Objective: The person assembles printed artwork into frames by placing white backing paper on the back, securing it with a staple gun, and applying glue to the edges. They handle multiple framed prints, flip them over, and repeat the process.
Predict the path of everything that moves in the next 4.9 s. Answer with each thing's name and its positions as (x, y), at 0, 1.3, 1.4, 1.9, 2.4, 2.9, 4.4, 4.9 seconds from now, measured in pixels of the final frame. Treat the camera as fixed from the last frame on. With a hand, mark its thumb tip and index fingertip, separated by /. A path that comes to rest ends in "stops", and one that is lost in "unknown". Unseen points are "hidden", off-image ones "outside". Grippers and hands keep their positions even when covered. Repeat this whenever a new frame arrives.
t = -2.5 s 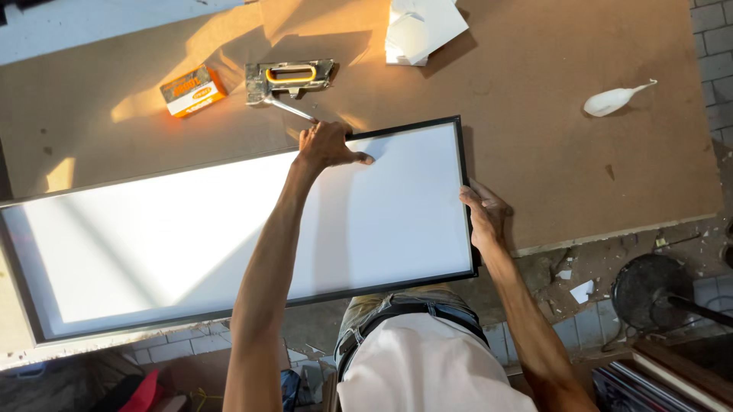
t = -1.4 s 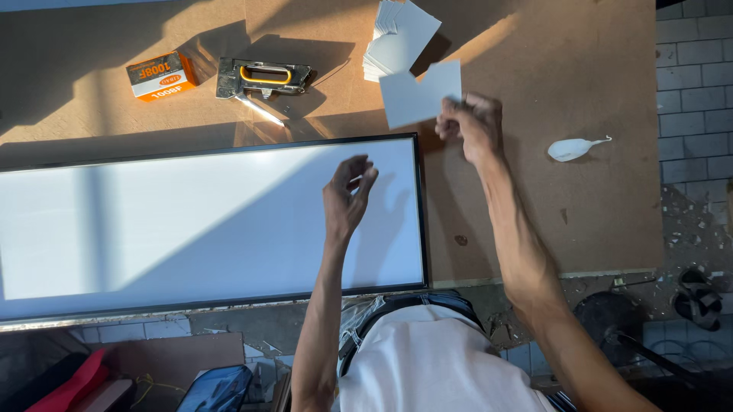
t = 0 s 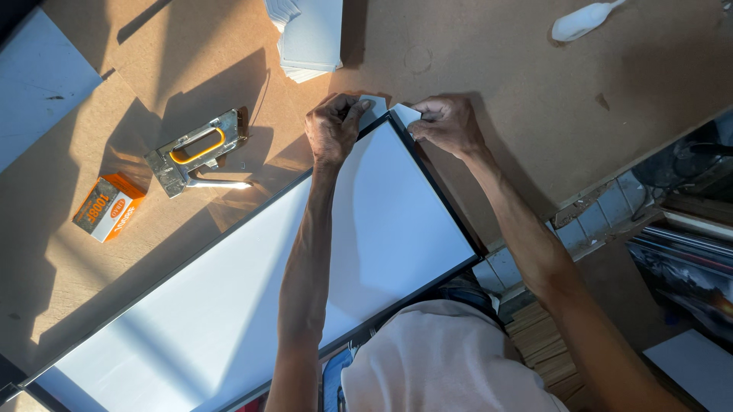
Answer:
metal staple gun with yellow grip: (198, 154) (198, 154) (198, 154) (198, 154) (286, 117) (473, 85) (450, 79) (479, 43)
white notched corner card: (388, 112) (395, 115) (397, 115) (414, 104) (411, 100) (402, 101) (420, 111) (411, 107)
left hand: (367, 104)/(360, 113) (396, 123)/(394, 117) (397, 135)/(391, 121) (428, 128)/(405, 110) (437, 120)/(409, 100) (427, 120)/(401, 111) (427, 125)/(414, 120) (434, 130)/(407, 116)
right hand: (412, 124)/(410, 111) (409, 140)/(412, 135) (409, 137)/(412, 134) (248, 185)/(220, 134) (325, 124)/(316, 97) (492, 97)/(496, 74) (474, 48)/(477, 45) (497, 63)/(503, 27)

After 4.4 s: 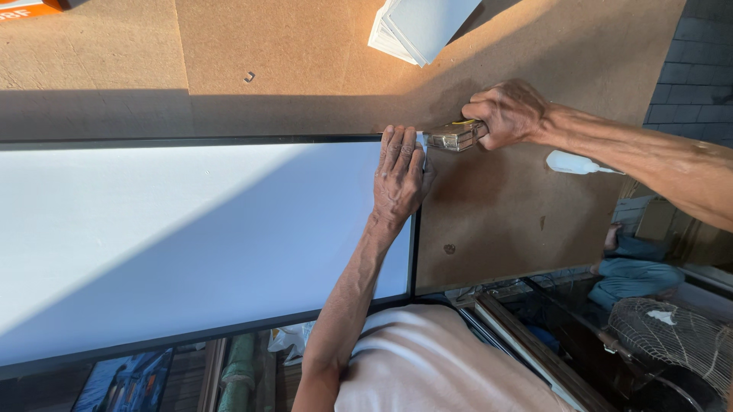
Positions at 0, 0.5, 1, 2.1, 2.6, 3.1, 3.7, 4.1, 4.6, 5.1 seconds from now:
metal staple gun with yellow grip: (460, 135) (495, 124) (499, 130) (499, 130) (499, 130) (499, 130) (499, 130) (499, 130) (506, 122) (482, 172)
white notched corner card: hidden hidden outside (449, 278) (392, 270) (396, 269) (399, 274) (398, 268) (399, 267) (400, 259)
left hand: (423, 159)/(417, 148) (427, 167)/(415, 141) (351, 298)/(352, 281) (441, 322)/(440, 299) (373, 295)/(373, 285) (378, 290)/(379, 283) (385, 292)/(389, 283) (392, 276)/(386, 269) (391, 270)/(386, 269) (392, 261)/(387, 260)
right hand: (487, 125)/(492, 124) (495, 147)/(510, 124) (401, 40)/outside (457, 252)/(455, 238) (408, 248)/(407, 238) (412, 245)/(411, 234) (410, 262)/(409, 249) (397, 264)/(408, 246) (499, 141)/(516, 118) (492, 218)/(489, 185)

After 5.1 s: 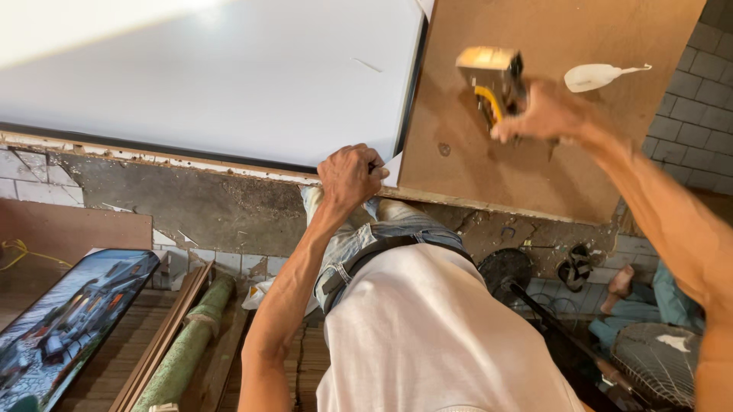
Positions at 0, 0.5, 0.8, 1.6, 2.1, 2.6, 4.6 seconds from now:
metal staple gun with yellow grip: (495, 92) (440, 212) (439, 213) (501, 156) (479, 98) (472, 91) (492, 125)
white notched corner card: (392, 171) (406, 176) (411, 177) (415, 165) (392, 145) (382, 139) hidden
left hand: (383, 170)/(377, 169) (398, 179)/(391, 177) (402, 180)/(395, 178) (409, 172)/(403, 164) (390, 149)/(382, 142) (383, 139)/(372, 134) unknown
right hand: (497, 140)/(500, 108) (458, 236)/(461, 217) (450, 239)/(457, 212) (496, 168)/(518, 173) (464, 119)/(452, 105) (452, 95)/(455, 85) outside

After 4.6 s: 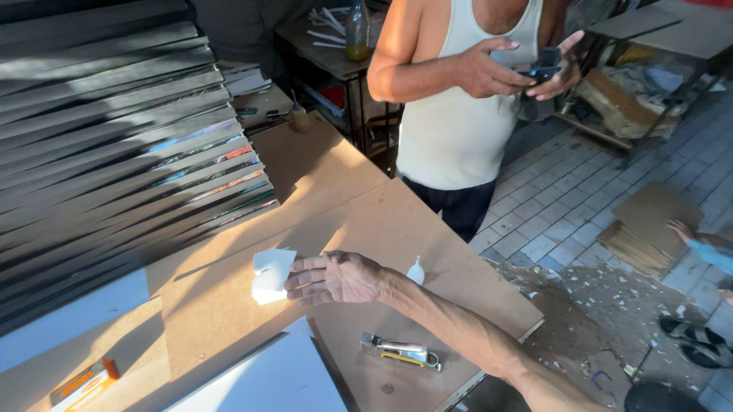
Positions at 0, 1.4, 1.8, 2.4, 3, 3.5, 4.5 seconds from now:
long black picture frame with white backing: (263, 383) outside outside outside (80, 405) outside outside
right hand: (332, 253)/(294, 268) outside outside outside outside outside (283, 311)/(287, 247)

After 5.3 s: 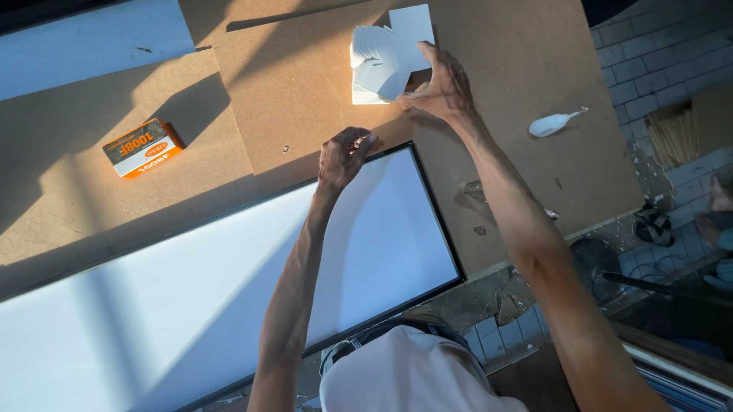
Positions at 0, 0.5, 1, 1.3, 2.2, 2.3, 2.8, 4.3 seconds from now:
metal staple gun with yellow grip: (483, 199) (483, 199) (483, 199) (483, 199) (483, 199) (483, 199) (483, 199) (463, 154)
white notched corner card: (410, 34) (414, 40) (412, 142) (418, 135) (405, 152) (405, 154) (405, 153) (411, 152)
left hand: (374, 139)/(367, 136) (384, 137)/(377, 135) (388, 132)/(385, 134) (400, 119)/(402, 113) (385, 155)/(375, 162) (385, 156)/(374, 163) (384, 158)/(383, 160) (427, 170)/(412, 164)
right hand: (397, 100)/(420, 35) (422, 43)/(426, 40) (432, 140)/(441, 124) (432, 126)/(443, 114) (415, 160)/(419, 154) (415, 161)/(419, 156) (408, 168)/(409, 163) (487, 167)/(485, 155)

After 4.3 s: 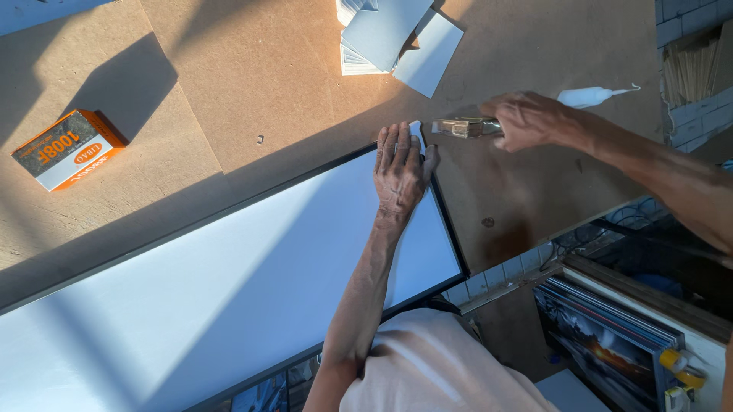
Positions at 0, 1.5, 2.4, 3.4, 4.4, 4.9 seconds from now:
metal staple gun with yellow grip: (475, 127) (533, 157) stops
white notched corner card: (428, 54) (428, 54) (508, 118) (466, 247) (434, 233) (434, 231)
left hand: (432, 147)/(414, 139) (454, 258)/(455, 220) (403, 297)/(403, 285) (468, 288)/(473, 277) (424, 263)/(419, 254) (421, 261)/(417, 253)
right hand: (499, 137)/(498, 122) (518, 134)/(537, 99) (522, 122)/(535, 86) (478, 237)/(472, 232) (452, 218)/(444, 212) (454, 219)/(443, 210)

